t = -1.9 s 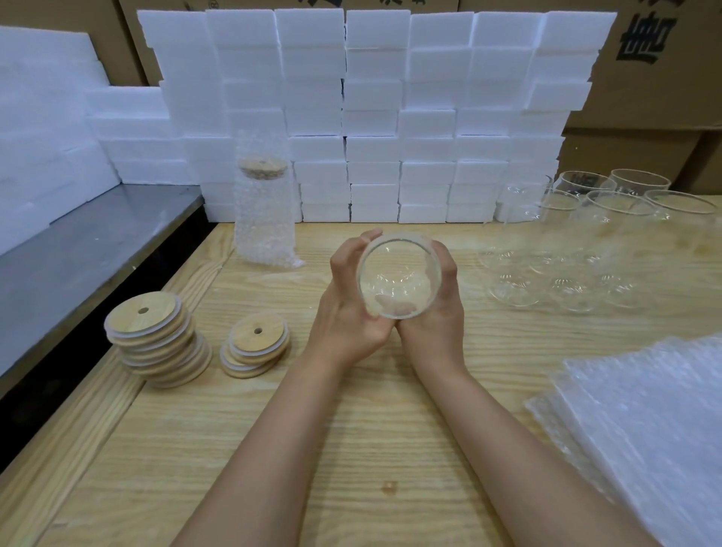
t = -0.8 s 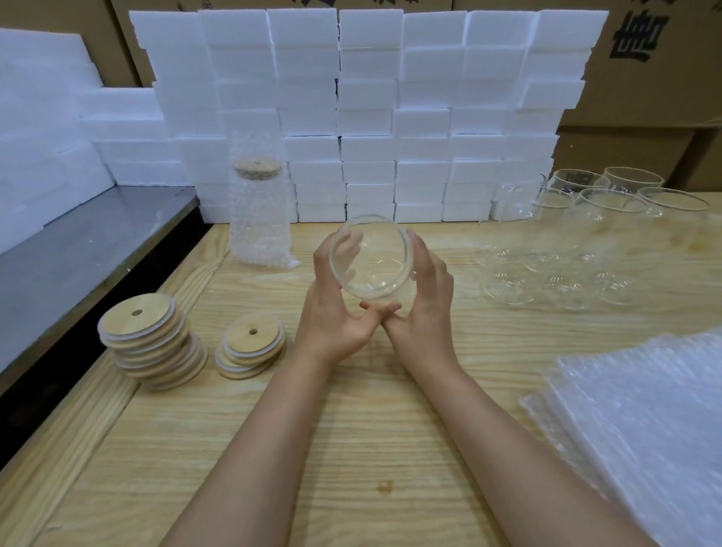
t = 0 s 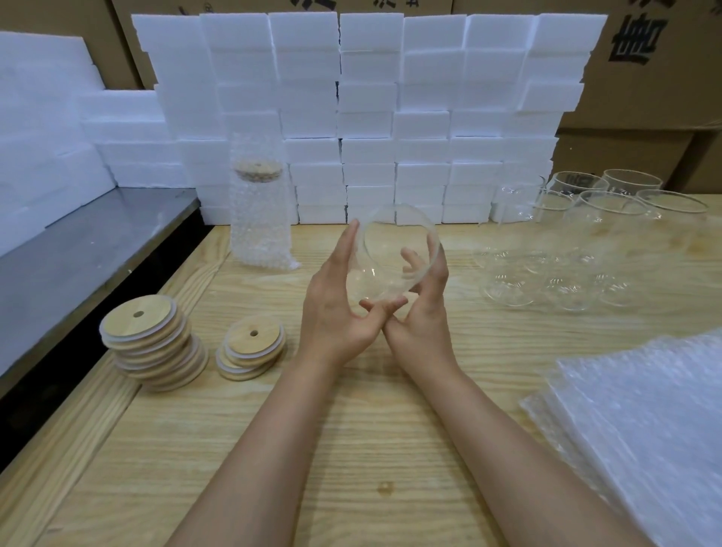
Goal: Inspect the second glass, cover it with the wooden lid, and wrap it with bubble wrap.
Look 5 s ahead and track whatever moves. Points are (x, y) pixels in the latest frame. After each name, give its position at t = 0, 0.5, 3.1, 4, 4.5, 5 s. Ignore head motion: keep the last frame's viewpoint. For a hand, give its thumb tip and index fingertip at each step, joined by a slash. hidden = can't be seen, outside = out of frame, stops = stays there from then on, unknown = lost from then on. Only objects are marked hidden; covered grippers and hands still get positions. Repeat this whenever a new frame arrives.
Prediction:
clear drinking glass: (390, 262) (385, 264) (386, 276) hidden hidden (390, 273)
round wooden lid: (253, 335) (253, 335) (386, 221) hidden hidden (393, 215)
left hand: (406, 296)/(355, 218) (404, 284)/(352, 225) (391, 289)/(349, 236) unknown
right hand: (363, 303)/(426, 232) (360, 299)/(427, 230) (352, 241)/(374, 217) unknown

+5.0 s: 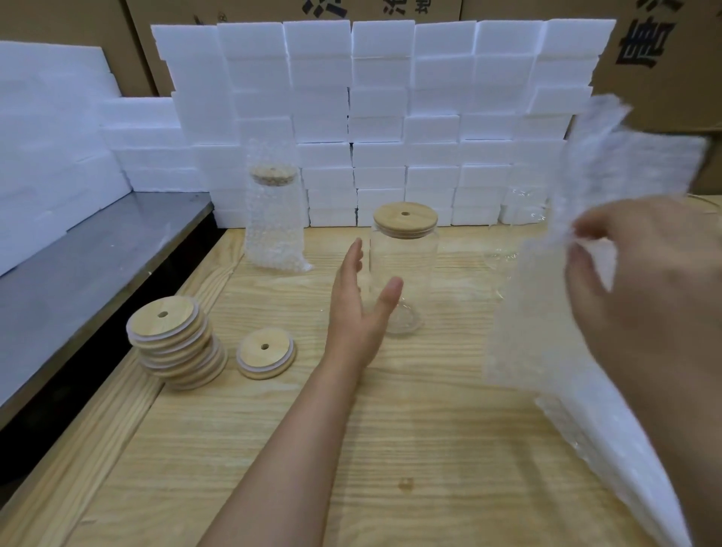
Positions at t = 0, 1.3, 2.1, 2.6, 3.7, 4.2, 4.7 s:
clear drinking glass: (403, 276) (403, 276) (404, 272) (436, 254) (462, 212) (445, 237) (424, 264)
round wooden lid: (405, 218) (405, 218) (407, 217) (463, 197) (515, 150) (475, 162) (436, 197)
bubble wrap pouch: hidden (421, 358) (429, 364) (435, 348) (450, 332) (438, 321) (416, 306)

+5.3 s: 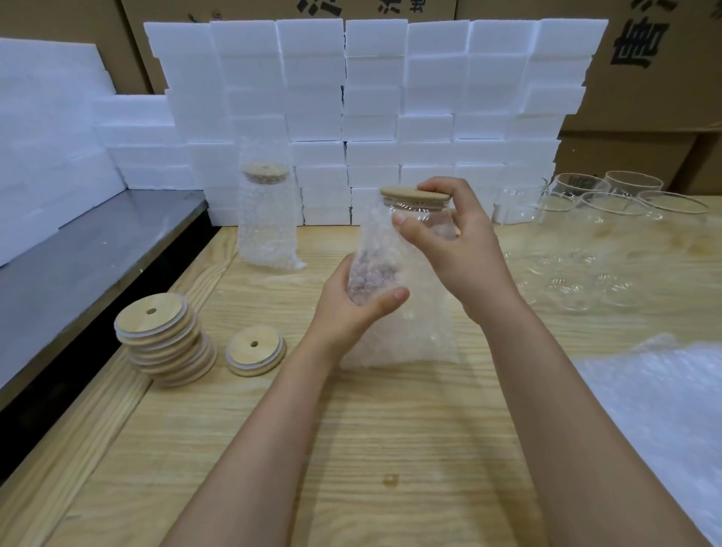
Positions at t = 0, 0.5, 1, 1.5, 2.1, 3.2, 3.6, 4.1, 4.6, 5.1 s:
clear drinking glass: (406, 266) (404, 269) (397, 273) (404, 281) (392, 263) (355, 256) (375, 266) (392, 257) (331, 219) (320, 215)
round wooden lid: (414, 197) (415, 202) (402, 209) (413, 216) (392, 196) (352, 190) (377, 202) (394, 211) (329, 177) (316, 174)
bubble wrap pouch: (400, 288) (398, 281) (398, 273) (406, 267) (394, 245) (353, 243) (362, 247) (383, 244) (331, 205) (318, 205)
left hand: (407, 295)/(387, 261) (400, 330)/(386, 280) (398, 306)/(387, 281) (396, 308)/(392, 283) (391, 283)/(372, 255) (376, 262)/(357, 250) (372, 265)/(383, 257) (341, 275)/(341, 270) (329, 277)/(330, 304) (336, 275)/(334, 304)
right hand: (392, 213)/(414, 190) (391, 213)/(413, 195) (433, 186)/(420, 172) (463, 182)/(477, 151) (390, 262)/(400, 237) (372, 263)/(375, 219) (356, 294)/(376, 250) (360, 282)/(413, 245) (312, 231)/(362, 206) (299, 240)/(359, 199)

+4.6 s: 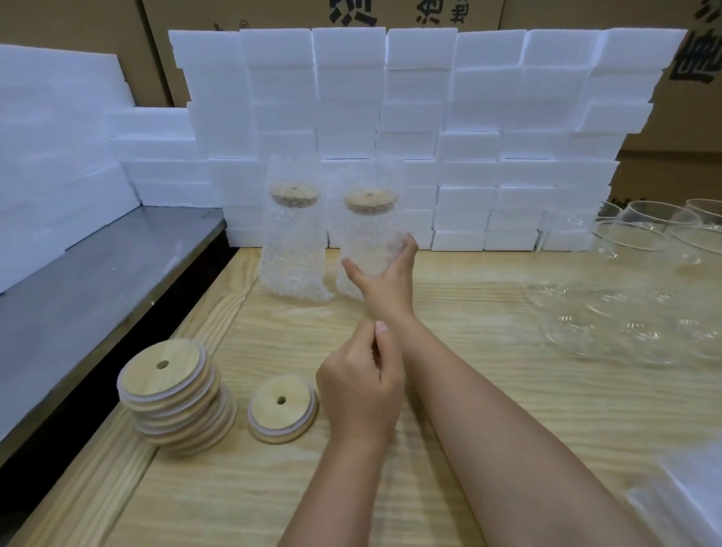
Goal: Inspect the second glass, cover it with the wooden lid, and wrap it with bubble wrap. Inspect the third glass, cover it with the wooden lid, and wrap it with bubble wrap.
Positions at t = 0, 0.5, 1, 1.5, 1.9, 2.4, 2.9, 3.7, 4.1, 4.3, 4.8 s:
round wooden lid: (370, 201) (356, 198) (362, 201) stops
bubble wrap pouch: (370, 232) (355, 233) (365, 239) stops
clear drinking glass: (592, 291) (592, 291) (592, 291) (592, 291) (590, 289) (431, 303) (414, 284) (416, 305) (419, 313) (417, 312) (410, 311)
left hand: (376, 324)/(376, 357) (383, 321)/(381, 358) (391, 325)/(388, 361) (392, 323)/(387, 355) (394, 323)/(389, 354) (468, 347)/(392, 278) (455, 336)/(391, 273) (427, 336)/(386, 281) (432, 339)/(380, 280) (432, 341)/(381, 285) (425, 334)/(379, 282)
right hand: (344, 259)/(399, 231) (330, 269)/(396, 224) (491, 304)/(492, 284) (578, 264)/(611, 227) (592, 284)/(586, 234) (436, 286)/(428, 252) (391, 341)/(469, 262) (398, 345)/(440, 275) (390, 295)/(442, 277) (442, 266)/(448, 285) (377, 297)/(433, 269)

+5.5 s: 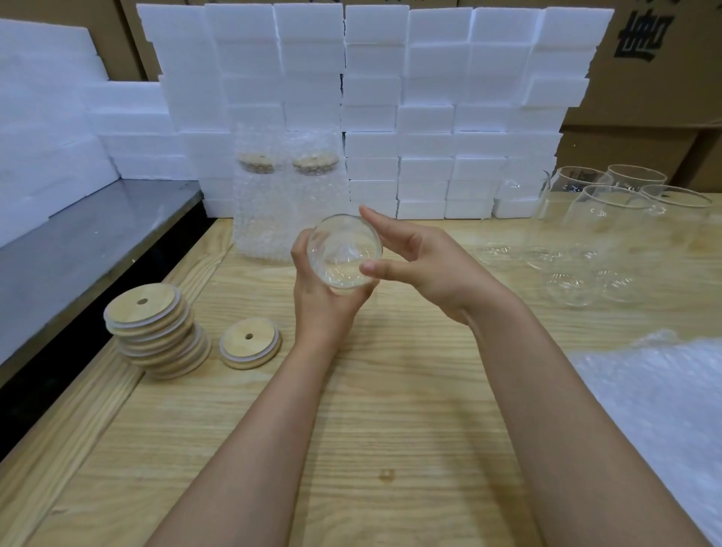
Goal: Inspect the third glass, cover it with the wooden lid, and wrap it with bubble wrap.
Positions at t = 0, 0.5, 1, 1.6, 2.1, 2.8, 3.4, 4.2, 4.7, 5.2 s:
clear drinking glass: (345, 254) (361, 261) (367, 266) (363, 248) (407, 240) (388, 264) (382, 268) (376, 271) (376, 272) (400, 273)
left hand: (378, 281)/(321, 234) (381, 281)/(329, 235) (380, 287)/(339, 234) (387, 282)/(334, 225) (398, 259)/(381, 233) (369, 249)/(360, 238) (368, 255)/(344, 241) (360, 245)/(350, 239) (353, 246)/(384, 256) (369, 250)/(418, 274)
right hand: (357, 270)/(356, 212) (371, 222)/(373, 228) (326, 253)/(380, 223) (351, 299)/(373, 203) (420, 203)/(416, 213) (436, 231)/(425, 227) (354, 299)/(399, 241) (395, 282)/(390, 242) (371, 318)/(391, 243) (379, 270)/(417, 241)

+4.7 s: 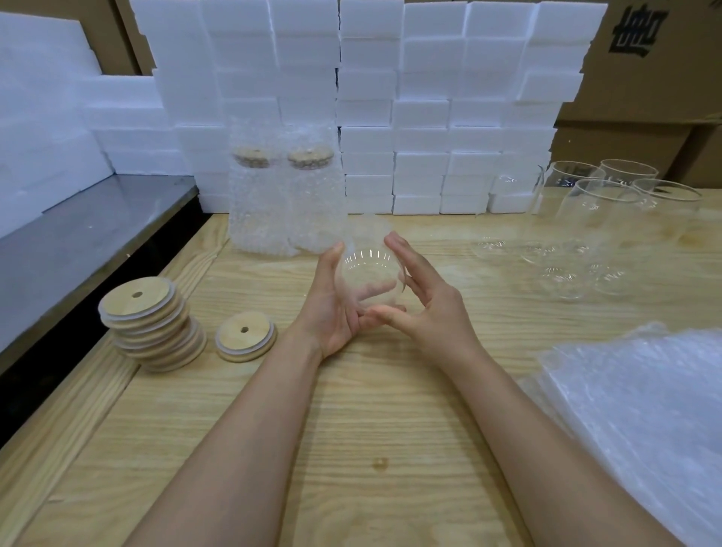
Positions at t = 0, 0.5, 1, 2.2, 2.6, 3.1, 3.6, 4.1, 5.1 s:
clear drinking glass: (370, 265) (395, 267) (397, 267) (403, 259) (381, 239) (386, 241) (400, 236) (378, 243) (382, 240)
left hand: (347, 240)/(379, 250) (364, 244)/(413, 268) (364, 243)/(423, 264) (394, 217)/(357, 201) (347, 227)/(393, 227) (375, 235)/(358, 212) (353, 229)/(353, 209) (347, 236)/(368, 240) (349, 238)/(386, 243)
right hand: (366, 310)/(385, 236) (373, 263)/(411, 234) (414, 249)/(413, 233) (368, 275)/(429, 234) (361, 282)/(415, 256) (403, 274)/(416, 274) (399, 256)/(422, 251) (414, 264)/(398, 264) (412, 259)/(410, 260)

